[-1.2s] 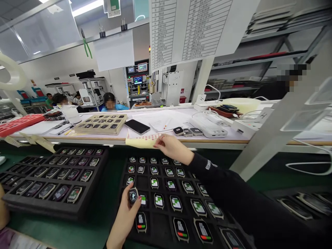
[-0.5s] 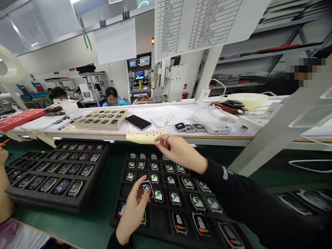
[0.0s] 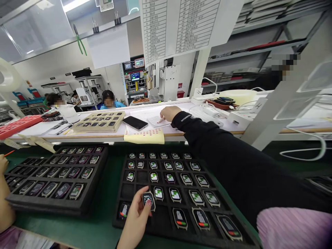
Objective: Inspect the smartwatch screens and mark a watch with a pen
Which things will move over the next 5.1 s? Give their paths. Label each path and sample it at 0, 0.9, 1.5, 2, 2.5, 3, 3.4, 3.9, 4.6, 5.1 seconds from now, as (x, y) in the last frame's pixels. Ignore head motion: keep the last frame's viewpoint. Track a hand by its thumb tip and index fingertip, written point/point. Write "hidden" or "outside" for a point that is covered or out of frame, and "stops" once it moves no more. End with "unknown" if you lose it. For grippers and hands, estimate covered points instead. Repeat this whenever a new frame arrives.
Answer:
smartwatch with dark dial face: (148, 201) (179, 241) (189, 218) (189, 216) (191, 218) stops
white pen with red end: (161, 120) (179, 125) (251, 216) (219, 208) (212, 206) stops
left hand: (149, 197)/(147, 187) outside/(189, 234) (195, 237)/(191, 209) (194, 226)/(193, 212) (196, 229)/(194, 216) stops
right hand: (159, 118)/(160, 116) (169, 122)/(167, 120) (211, 200)/(210, 210) (187, 202)/(199, 215) (188, 203)/(203, 218) (189, 204)/(203, 219) (189, 204)/(202, 219) stops

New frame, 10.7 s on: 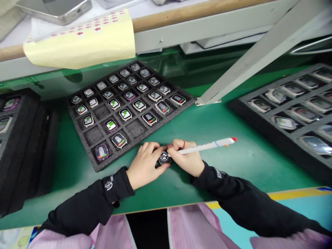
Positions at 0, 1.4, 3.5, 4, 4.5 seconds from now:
white pen with red end: (203, 147) (197, 150) hidden hidden (186, 49)
black foam tray of lit smartwatches: (126, 104) (126, 104) (126, 104) (126, 104) (103, 115)
left hand: (168, 164)/(167, 150) (167, 165)/(166, 149) outside unknown

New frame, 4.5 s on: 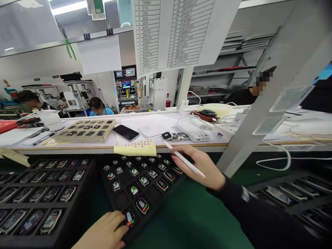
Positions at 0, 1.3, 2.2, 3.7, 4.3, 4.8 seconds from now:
white pen with red end: (185, 160) (152, 131) stops
black foam tray of lit smartwatches: (138, 180) (144, 180) (161, 208) (168, 208) stops
purple smartwatch: (116, 185) (116, 185) (116, 185) (132, 219) (141, 216) (159, 184)
silver smartwatch: (175, 170) (175, 170) (175, 170) (211, 228) (213, 212) (192, 185)
left hand: (119, 245)/(133, 235) (119, 230)/(111, 209) (97, 227)/(99, 217) (134, 207)/(136, 214) (145, 206)/(145, 201) (169, 182)/(164, 172)
right hand: (176, 155)/(171, 153) (181, 193)/(175, 191) outside (211, 219)/(214, 230) (218, 201)/(206, 205) (198, 176)/(184, 175)

